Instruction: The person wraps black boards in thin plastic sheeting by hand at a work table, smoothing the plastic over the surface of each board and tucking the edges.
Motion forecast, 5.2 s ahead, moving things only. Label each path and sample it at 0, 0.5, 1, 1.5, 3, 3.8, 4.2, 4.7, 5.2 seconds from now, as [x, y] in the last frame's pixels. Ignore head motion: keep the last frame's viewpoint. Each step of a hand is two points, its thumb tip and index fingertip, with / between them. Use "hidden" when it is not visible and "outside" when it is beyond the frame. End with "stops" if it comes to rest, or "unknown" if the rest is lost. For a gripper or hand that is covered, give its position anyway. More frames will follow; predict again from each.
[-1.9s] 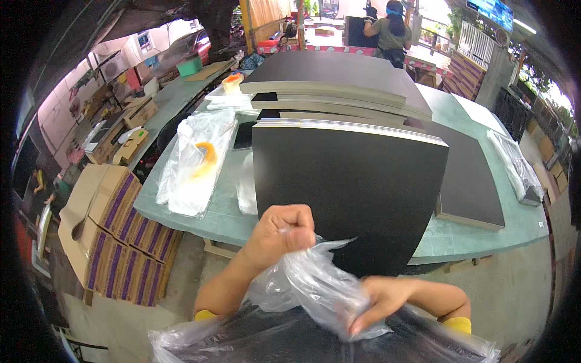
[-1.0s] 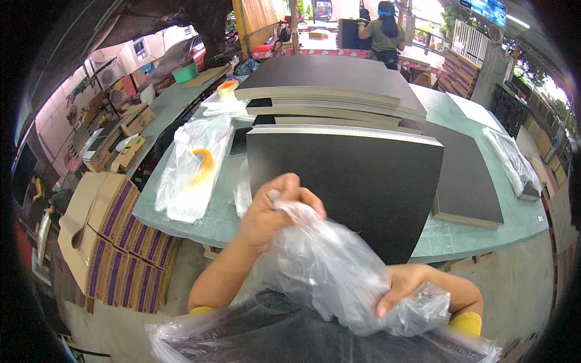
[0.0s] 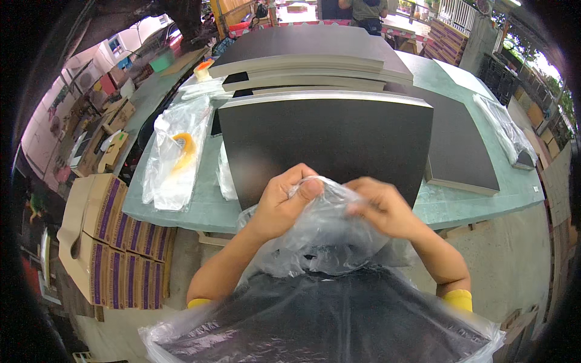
clear plastic bag: [327, 227] [343, 236] [347, 219] [315, 229] [307, 288] [333, 216] [307, 167] [333, 138] [339, 171]
black board with white back: [327, 159] [327, 159] [327, 159] [327, 159] [327, 159] [327, 159] [327, 159] [320, 184] [306, 213]
left hand: [324, 193]/[323, 197] [316, 197]/[313, 207] [310, 203]/[311, 202] [239, 192]/[238, 184] [259, 306]/[275, 295] [233, 224]/[229, 223] [199, 163]/[201, 157] [219, 146]/[232, 113] [215, 150]/[219, 120]
right hand: [356, 199]/[356, 194] [383, 185]/[363, 202] [410, 150]/[393, 179] [392, 244]/[387, 225] [390, 275]/[381, 262] [425, 237]/[421, 229] [448, 161]/[437, 145] [461, 147]/[445, 112] [482, 184]/[478, 155]

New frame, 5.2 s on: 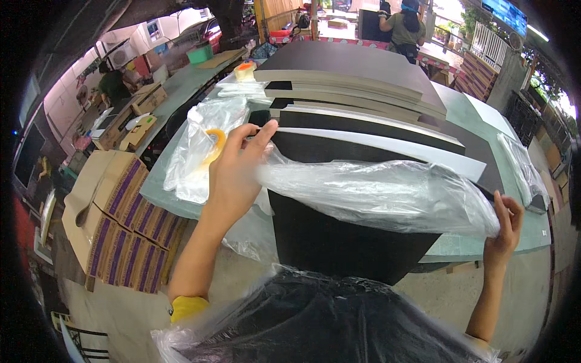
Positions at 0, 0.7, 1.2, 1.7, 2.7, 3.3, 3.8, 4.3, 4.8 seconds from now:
clear plastic bag: [377, 193] [352, 239] [339, 262] [349, 334] [482, 312] [384, 334] [356, 329] stops
black board with white back: [356, 227] [352, 238] [336, 267] [345, 337] [481, 316] [382, 336] [354, 334] stops
clear plastic bag: [250, 238] [250, 238] [250, 238] [250, 238] hidden [245, 253] [339, 251] [354, 240] [343, 242]
left hand: [262, 153]/[274, 125] [256, 237]/[261, 228] [267, 272]/[271, 273] [298, 324]/[316, 320] [297, 275]/[297, 271] [299, 283]/[302, 279] [346, 234]/[346, 220] [331, 222]/[334, 216] [319, 214]/[330, 203]
right hand: [496, 222]/[497, 195] [439, 267]/[436, 258] [396, 297]/[394, 295] [395, 331]/[370, 322] [410, 354]/[417, 343] [351, 297]/[350, 289] [346, 240]/[340, 237] [383, 242]/[379, 220] [377, 261]/[374, 261]

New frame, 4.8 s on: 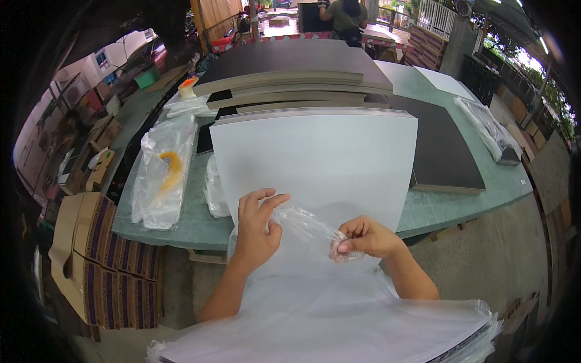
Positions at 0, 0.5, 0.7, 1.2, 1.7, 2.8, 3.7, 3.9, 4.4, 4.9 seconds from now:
clear plastic bag: [304, 240] [288, 243] [288, 245] [285, 247] [291, 197] [320, 279] [402, 228] [340, 180] [316, 203] [301, 187]
left hand: [274, 218]/[281, 205] [329, 249]/[322, 251] [317, 239]/[317, 244] [326, 245]/[323, 247] [202, 189]/[201, 190] [293, 297]/[296, 302] [289, 308]/[296, 300] [266, 275]/[260, 265] [233, 223]/[240, 212] [214, 166]/[213, 152]
right hand: [343, 252]/[341, 252] [325, 226]/[326, 245] [335, 218]/[334, 237] [328, 222]/[330, 237] [396, 196]/[394, 206] [385, 277]/[380, 273] [426, 168]/[420, 160] [421, 175]/[418, 165] [431, 230]/[432, 227] [418, 235]/[422, 229]

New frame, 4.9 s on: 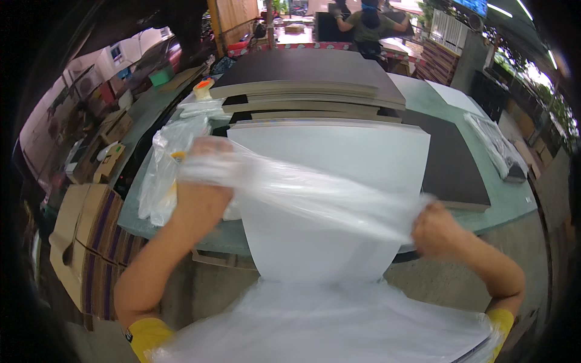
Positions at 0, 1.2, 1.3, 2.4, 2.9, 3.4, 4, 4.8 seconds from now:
clear plastic bag: [313, 195] [334, 173] [333, 173] [323, 328] [318, 330] [323, 346] stops
black board with white back: [327, 200] [327, 217] [328, 215] [323, 332] [318, 330] [323, 346] stops
clear plastic bag: hidden hidden hidden [226, 189] [225, 191] [172, 133] [319, 249] [341, 215]
left hand: [228, 171]/[227, 157] [198, 173]/[214, 155] [197, 178]/[209, 162] [275, 322]/[288, 320] [225, 197]/[220, 190] [147, 163]/[141, 149] [235, 227]/[237, 223] [302, 207]/[295, 209]
right hand: [422, 247]/[426, 240] [464, 181]/[459, 158] [468, 186]/[464, 165] [386, 314]/[367, 318] [365, 290]/[361, 288] [384, 276]/[381, 271] [392, 223]/[388, 213] [369, 241]/[362, 226]

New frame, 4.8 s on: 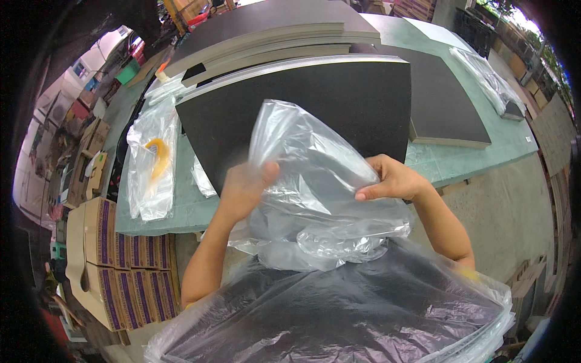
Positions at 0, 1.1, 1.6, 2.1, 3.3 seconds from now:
clear plastic bag: [313, 172] [285, 168] [296, 192] [268, 190] [264, 196]
clear plastic bag: hidden [323, 243] [228, 195] [147, 217] [210, 223]
left hand: [275, 167]/[272, 170] [298, 232]/[305, 219] [200, 161]/[201, 160] [119, 211]/[118, 202] [267, 214]/[265, 194]
right hand: [358, 196]/[349, 178] [346, 137]/[350, 139] [354, 182]/[355, 175] [347, 158]/[353, 163] [332, 194]/[326, 193]

